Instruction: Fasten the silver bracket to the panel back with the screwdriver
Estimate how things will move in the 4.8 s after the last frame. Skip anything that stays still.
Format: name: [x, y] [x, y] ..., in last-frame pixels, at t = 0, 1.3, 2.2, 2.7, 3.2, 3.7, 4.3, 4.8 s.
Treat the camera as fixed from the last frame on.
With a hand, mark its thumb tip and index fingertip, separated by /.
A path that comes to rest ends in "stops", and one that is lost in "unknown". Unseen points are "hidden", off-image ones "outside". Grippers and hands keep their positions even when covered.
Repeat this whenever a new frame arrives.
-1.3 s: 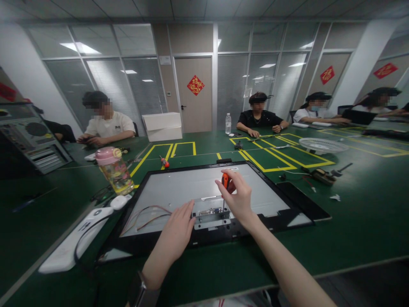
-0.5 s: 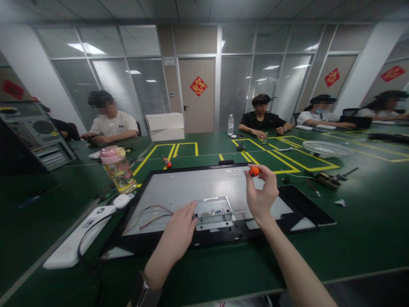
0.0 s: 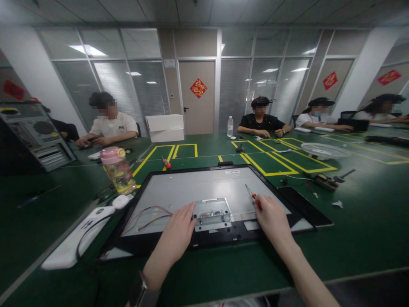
silver metal bracket: [213, 215] [209, 204] [212, 210] [210, 213] [210, 214] stops
left hand: [195, 220]/[195, 205] [193, 212]/[197, 194] [194, 218]/[197, 198] [193, 222]/[195, 201] [194, 223]/[197, 204] [202, 222]/[203, 224] [197, 223]/[202, 226] [205, 220]/[209, 223]
right hand: [259, 205]/[255, 207] [225, 207]/[219, 191] [228, 215]/[218, 193] [228, 220]/[217, 199] [229, 220]/[217, 199] [224, 217]/[217, 198] [224, 218]/[216, 201] [222, 210]/[216, 201]

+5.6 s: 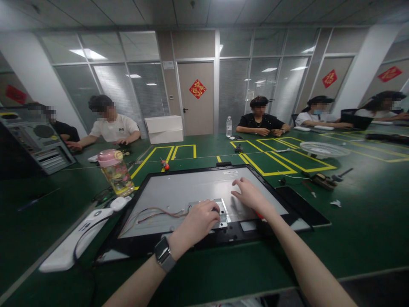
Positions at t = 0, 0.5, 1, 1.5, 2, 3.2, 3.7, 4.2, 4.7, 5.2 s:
orange and black screwdriver: [257, 211] [260, 214] [218, 215] [193, 191] [203, 195] [205, 196] [218, 199] [210, 193] stops
left hand: [217, 220]/[218, 224] [216, 219]/[220, 223] [212, 214]/[226, 206] [197, 190]/[187, 178] [207, 197]/[195, 181] [209, 201]/[199, 183] [219, 206]/[222, 187] [213, 197]/[210, 180] stops
right hand: [234, 192]/[233, 186] [249, 195]/[245, 193] [214, 198]/[208, 194] [220, 214]/[213, 199] [220, 216]/[213, 200] [220, 216]/[213, 199] [221, 218]/[213, 205] [222, 222]/[212, 201] stops

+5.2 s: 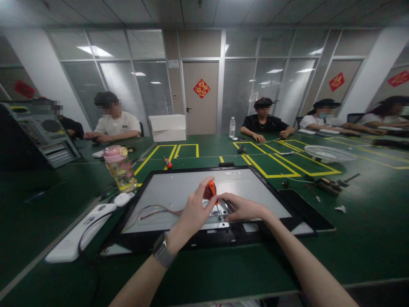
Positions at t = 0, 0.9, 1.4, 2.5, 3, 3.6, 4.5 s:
left hand: [215, 197]/[213, 179] [213, 181]/[220, 180] [207, 184]/[216, 179] [208, 185]/[213, 182] [209, 185]/[214, 180] [211, 188]/[214, 179] [208, 186]/[213, 180]

